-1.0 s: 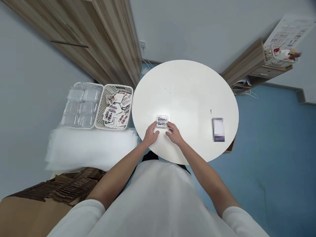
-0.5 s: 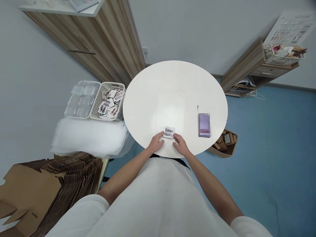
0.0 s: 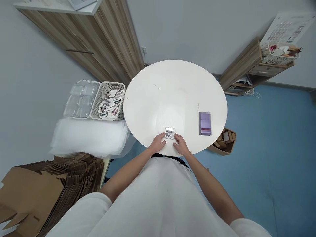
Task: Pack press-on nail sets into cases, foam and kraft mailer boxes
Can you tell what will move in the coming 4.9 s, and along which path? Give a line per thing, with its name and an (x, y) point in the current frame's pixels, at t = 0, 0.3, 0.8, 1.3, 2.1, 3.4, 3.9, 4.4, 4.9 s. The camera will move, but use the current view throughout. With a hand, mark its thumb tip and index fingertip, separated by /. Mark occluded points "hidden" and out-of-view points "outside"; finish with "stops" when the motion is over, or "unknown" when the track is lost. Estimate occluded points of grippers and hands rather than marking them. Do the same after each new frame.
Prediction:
clear plastic case with press-on nails: (170, 133) (170, 133) (170, 131) (170, 131) (170, 132) (169, 132) (169, 131) (167, 139) (166, 135)
white foam wrapping sheet: (171, 116) (171, 116) (171, 116) (172, 115) (171, 116) (171, 121) (171, 121) (169, 129) (169, 127)
left hand: (164, 141)/(166, 132) (163, 143)/(165, 135) (161, 145)/(163, 141) (160, 134)/(161, 135) (165, 139)/(168, 135) (160, 127)/(159, 129) (162, 135)/(167, 127) (160, 145)/(165, 136) (159, 134)/(160, 132)
right hand: (174, 143)/(173, 134) (172, 146)/(172, 138) (173, 142)/(172, 143) (178, 138)/(176, 136) (172, 140)/(171, 136) (177, 130)/(175, 130) (174, 137)/(173, 133) (169, 147)/(169, 140) (171, 135)/(171, 135)

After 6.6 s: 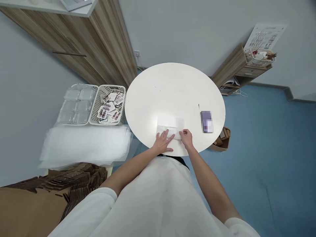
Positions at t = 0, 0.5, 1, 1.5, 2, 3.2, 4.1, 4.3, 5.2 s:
white foam wrapping sheet: (170, 129) (167, 128) (166, 129) (162, 130) (166, 127) (167, 130) (168, 135) stops
left hand: (173, 151)/(174, 135) (171, 149)/(174, 138) (163, 142)/(158, 133) (156, 137)/(153, 136) (166, 139)/(166, 138) (166, 138)/(168, 130) (164, 139)/(165, 134) (165, 136)/(164, 133) (164, 140)/(162, 134)
right hand: (180, 132)/(181, 132) (176, 133)/(174, 132) (173, 138)/(171, 129) (170, 140)/(168, 131) (170, 139)/(167, 132) (167, 142)/(165, 131) (170, 135)/(169, 135) (172, 133)/(174, 127) (173, 143)/(173, 135)

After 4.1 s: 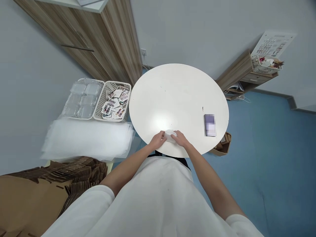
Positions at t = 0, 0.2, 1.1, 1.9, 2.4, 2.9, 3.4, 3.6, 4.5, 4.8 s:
white foam wrapping sheet: (170, 136) (171, 134) (170, 134) (143, 111) (140, 106) stops
left hand: (166, 138)/(167, 134) (167, 136)/(166, 133) (166, 140)/(164, 134) (141, 120)/(137, 114) (139, 115)/(134, 108) (140, 118)/(133, 110) (140, 137)/(140, 131) (135, 154)/(134, 145) (52, 227)/(46, 221) (54, 229)/(48, 222)
right hand: (172, 135)/(171, 135) (174, 133)/(176, 128) (175, 143)/(175, 136) (143, 118)/(146, 113) (139, 112)/(143, 107) (142, 117)/(146, 111) (153, 139)/(153, 133) (156, 146)/(154, 141) (66, 201)/(57, 194) (66, 196)/(60, 187)

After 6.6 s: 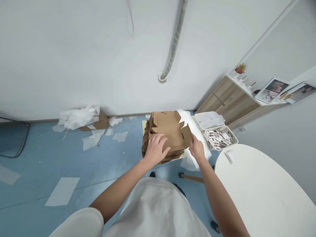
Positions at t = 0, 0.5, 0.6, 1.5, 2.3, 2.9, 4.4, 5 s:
kraft cardboard mailer box: (170, 131) (197, 141) (211, 148) (261, 215) (253, 209) (249, 206) (246, 208) (241, 207)
left hand: (169, 148)/(168, 140) (178, 143)/(170, 128) (188, 149)/(184, 135) (240, 197)/(240, 192) (234, 185)/(233, 180) (227, 200)/(240, 196) (224, 200)/(243, 195) (223, 188)/(224, 181)
right hand: (191, 140)/(190, 135) (227, 160)/(223, 154) (241, 172)/(235, 166) outside outside (274, 227)/(273, 228) (235, 225)/(252, 215) (233, 224)/(250, 216)

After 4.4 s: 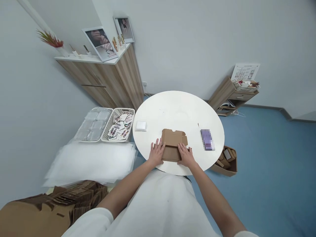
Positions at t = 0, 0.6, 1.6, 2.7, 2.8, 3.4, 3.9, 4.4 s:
left hand: (162, 163)/(165, 144) (156, 156)/(153, 149) (159, 156)/(158, 154) (156, 157)/(157, 153) (157, 156)/(158, 152) (161, 167)/(162, 146) (164, 164)/(163, 144) (165, 166)/(165, 145)
right hand: (178, 163)/(177, 145) (177, 164)/(177, 147) (174, 171)/(173, 149) (174, 171)/(173, 148) (174, 170)/(174, 147) (175, 166)/(173, 148) (186, 161)/(195, 152) (186, 157)/(187, 155)

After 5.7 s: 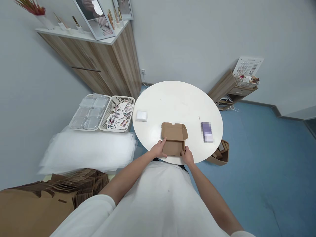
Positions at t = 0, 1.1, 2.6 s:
kraft cardboard mailer box: (174, 140) (175, 136) (180, 124)
left hand: (167, 158)/(166, 138) (171, 150)/(164, 141) (173, 141)/(166, 132)
right hand: (183, 152)/(182, 149) (186, 146)/(187, 143) (187, 140)/(190, 133)

